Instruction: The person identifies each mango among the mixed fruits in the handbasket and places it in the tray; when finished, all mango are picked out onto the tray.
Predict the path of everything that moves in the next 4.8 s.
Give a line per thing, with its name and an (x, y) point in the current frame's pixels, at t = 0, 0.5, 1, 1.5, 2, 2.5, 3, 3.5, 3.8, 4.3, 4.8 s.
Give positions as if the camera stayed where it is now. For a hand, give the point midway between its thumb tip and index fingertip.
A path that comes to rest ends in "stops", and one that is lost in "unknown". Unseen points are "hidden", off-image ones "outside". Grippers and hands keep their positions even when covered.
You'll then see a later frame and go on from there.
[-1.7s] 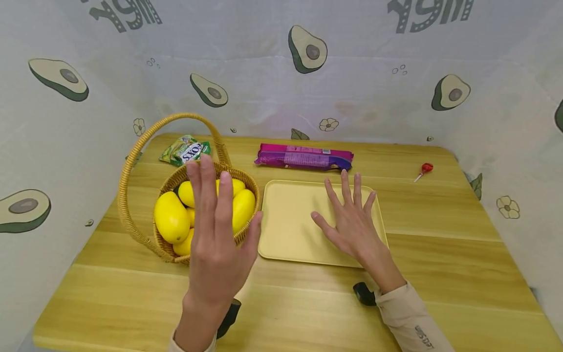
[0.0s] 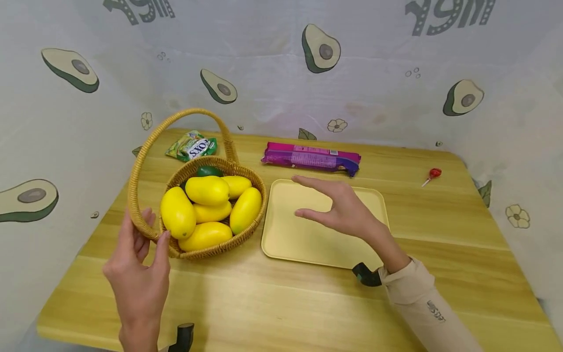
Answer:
yellow mango: (208, 191) (208, 191) (208, 191) (207, 189) (207, 189) (209, 189) (222, 189) (260, 197) (281, 198) (295, 201) (298, 199)
right hand: (306, 195) (258, 174) (222, 163) (205, 176) (204, 179) (205, 178) (220, 178) (259, 186) (283, 188) (299, 190) (302, 189)

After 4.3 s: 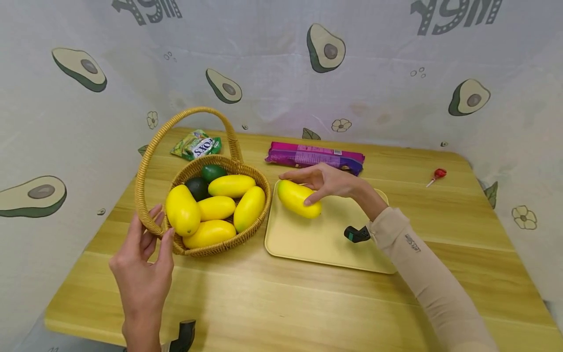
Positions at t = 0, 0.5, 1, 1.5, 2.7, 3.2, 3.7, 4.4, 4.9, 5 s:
right hand: (303, 190) (305, 188) (307, 182) (308, 179) (310, 176) (279, 180) (229, 178) (194, 177) (188, 187) (189, 188)

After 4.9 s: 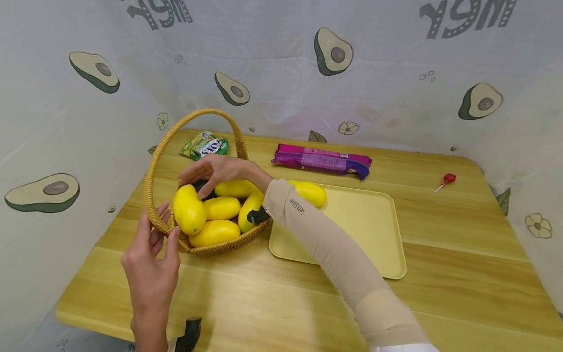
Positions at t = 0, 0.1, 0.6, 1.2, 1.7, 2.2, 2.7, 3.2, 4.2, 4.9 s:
yellow mango: (189, 209) (189, 209) (189, 213) (195, 212) (205, 201) (244, 188) (277, 188) (304, 203) (304, 216) (302, 219)
right hand: (196, 187) (196, 188) (198, 198) (205, 198) (218, 189) (260, 183) (296, 191) (321, 205) (319, 219) (315, 221)

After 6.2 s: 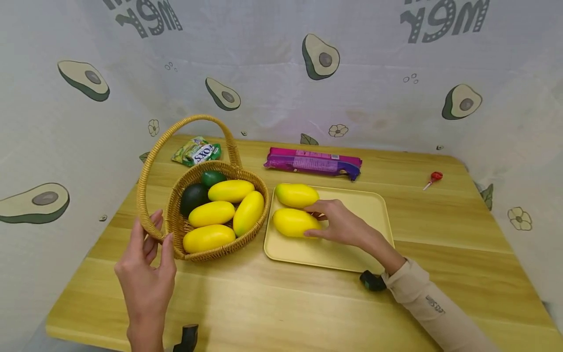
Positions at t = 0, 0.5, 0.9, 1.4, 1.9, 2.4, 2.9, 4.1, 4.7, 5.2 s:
yellow mango: (231, 192) (231, 192) (231, 192) (231, 192) (231, 192) (231, 191) (231, 191) (237, 182) (270, 200) (295, 222)
right hand: (313, 225) (319, 226) (310, 208) (250, 175) (237, 183) (234, 188) (236, 188) (239, 181) (276, 199) (300, 222)

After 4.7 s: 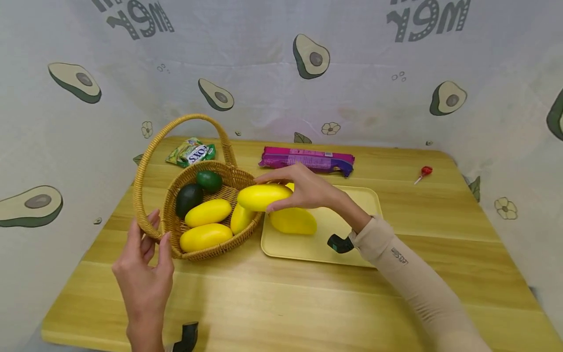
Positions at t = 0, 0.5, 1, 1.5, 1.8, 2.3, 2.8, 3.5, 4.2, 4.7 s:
yellow mango: (265, 198) (290, 218) (290, 239) stops
right hand: (271, 196) (295, 219) (295, 242) (293, 245) (293, 244) (296, 245) (293, 244) (283, 225) (216, 189) (214, 193)

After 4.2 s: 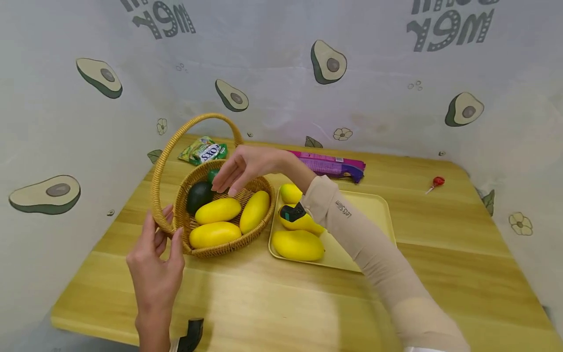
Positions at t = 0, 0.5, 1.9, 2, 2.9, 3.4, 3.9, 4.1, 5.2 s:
yellow mango: (218, 211) (218, 211) (219, 210) (219, 209) (253, 199) (287, 194) (321, 199) (334, 200) (356, 199)
right hand: (229, 188) (226, 192) (228, 201) (229, 200) (268, 191) (306, 191) (342, 198) (353, 200) (376, 199)

